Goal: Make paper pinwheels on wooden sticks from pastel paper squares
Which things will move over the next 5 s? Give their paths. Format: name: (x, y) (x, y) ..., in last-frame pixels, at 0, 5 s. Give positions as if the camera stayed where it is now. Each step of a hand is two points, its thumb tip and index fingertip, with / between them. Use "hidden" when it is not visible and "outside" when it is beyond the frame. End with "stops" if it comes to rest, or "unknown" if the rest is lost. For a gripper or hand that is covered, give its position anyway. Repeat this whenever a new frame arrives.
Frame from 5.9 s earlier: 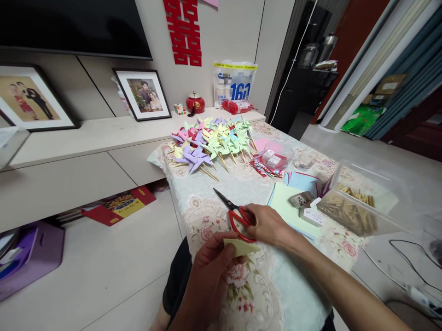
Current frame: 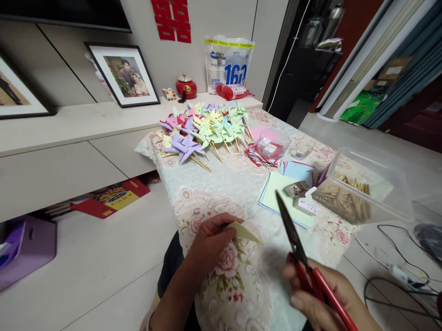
pale yellow paper square: (245, 233) (236, 247)
left hand: (237, 230)/(239, 223) (234, 232)/(230, 234)

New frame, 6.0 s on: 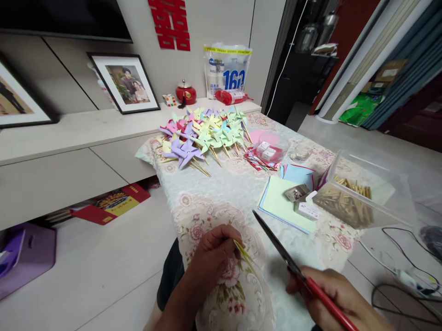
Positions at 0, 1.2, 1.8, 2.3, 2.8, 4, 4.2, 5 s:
pale yellow paper square: (243, 253) (249, 230) (252, 212) (252, 218) (249, 203) (255, 213) (255, 212) (255, 224)
left hand: (238, 242)/(239, 245) (241, 223)/(239, 220) (243, 205)/(242, 201) (245, 206)/(244, 203) (236, 200)/(244, 211) (245, 202)/(244, 216) (245, 202)/(243, 216) (257, 218)/(252, 208)

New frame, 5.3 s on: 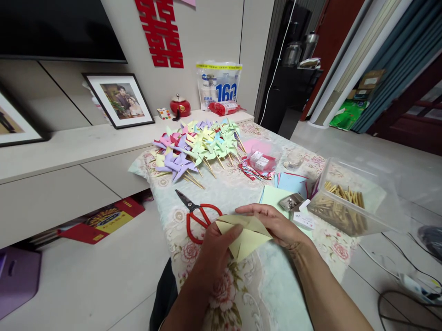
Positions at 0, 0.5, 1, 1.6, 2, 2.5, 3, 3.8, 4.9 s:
pale yellow paper square: (244, 234) (241, 221) (252, 231) (248, 198) (251, 199) (251, 199) (246, 195) (252, 192) (239, 196)
left hand: (245, 227)/(243, 221) (242, 218)/(240, 213) (254, 227)/(250, 215) (250, 194)/(242, 189) (251, 197)/(243, 192) (254, 197)/(245, 192) (249, 193)/(242, 186) (260, 201)/(256, 190) (242, 197)/(238, 194)
right hand: (250, 217)/(238, 212) (249, 214)/(245, 197) (250, 216)/(245, 197) (263, 196)/(260, 182) (257, 202)/(261, 181) (258, 200)/(259, 184) (255, 204)/(252, 195) (260, 202)/(256, 202) (248, 208)/(245, 212)

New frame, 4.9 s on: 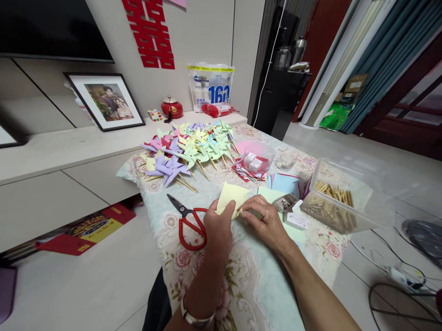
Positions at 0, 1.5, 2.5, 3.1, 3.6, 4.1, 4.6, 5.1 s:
pale yellow paper square: (233, 199) (240, 199) (244, 213) (244, 216) (248, 209) (242, 209) (228, 202) (231, 203)
left hand: (236, 200)/(231, 197) (243, 205)/(239, 204) (243, 216)/(241, 206) (242, 217)/(242, 206) (253, 214)/(250, 209) (247, 210)/(243, 205) (233, 203)/(230, 200) (236, 205)/(233, 202)
right hand: (242, 211)/(239, 215) (246, 208)/(250, 215) (248, 215)/(247, 184) (246, 219)/(248, 183) (251, 211)/(256, 179) (251, 210)/(256, 180) (246, 211)/(240, 205) (240, 217)/(233, 219)

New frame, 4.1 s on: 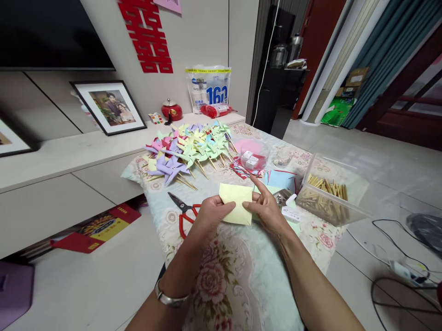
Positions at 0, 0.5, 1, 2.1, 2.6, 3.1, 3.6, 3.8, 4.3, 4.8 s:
pale yellow paper square: (236, 203) (223, 197) (226, 197) (231, 200) (233, 201) (231, 200) (231, 201) (230, 201) (233, 211) (236, 211)
left hand: (241, 203)/(238, 200) (227, 198)/(225, 195) (230, 200)/(228, 197) (233, 208)/(233, 204) (233, 208)/(234, 206) (232, 208)/(233, 206) (233, 208)/(233, 207) (231, 207)/(231, 205) (229, 218)/(228, 214) (229, 218)/(228, 218)
right hand: (244, 204)/(251, 176) (240, 205)/(233, 200) (234, 211)/(228, 212) (238, 210)/(238, 215) (239, 210)/(238, 216) (238, 209)/(238, 215) (238, 209)/(238, 216) (237, 206)/(241, 213) (234, 215)/(234, 187) (237, 218)/(234, 189)

